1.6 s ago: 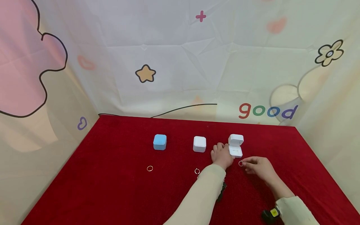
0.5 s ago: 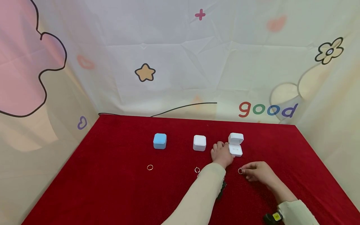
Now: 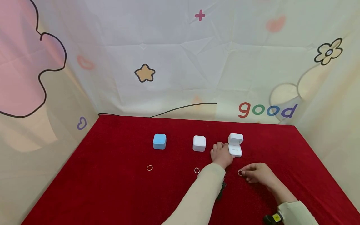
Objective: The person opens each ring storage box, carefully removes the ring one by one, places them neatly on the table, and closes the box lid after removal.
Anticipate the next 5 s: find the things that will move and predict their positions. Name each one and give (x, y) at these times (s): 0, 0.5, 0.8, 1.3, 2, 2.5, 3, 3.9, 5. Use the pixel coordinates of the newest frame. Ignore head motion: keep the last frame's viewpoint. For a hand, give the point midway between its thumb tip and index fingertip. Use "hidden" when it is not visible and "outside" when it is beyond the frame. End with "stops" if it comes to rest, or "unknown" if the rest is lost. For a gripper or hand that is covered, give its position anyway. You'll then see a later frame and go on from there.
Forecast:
right hand: (240, 168) (239, 169) (239, 169) (239, 170) (239, 170) (239, 170) (240, 169) (244, 154) (244, 137)

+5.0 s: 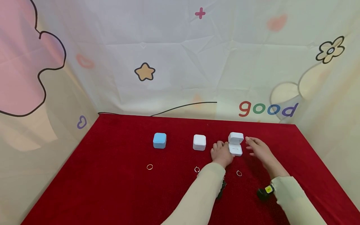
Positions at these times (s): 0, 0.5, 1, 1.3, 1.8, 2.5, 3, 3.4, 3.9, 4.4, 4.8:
right hand: (244, 136) (241, 133) (238, 132) (237, 132) (236, 134) (236, 137) (236, 139) (235, 139) stops

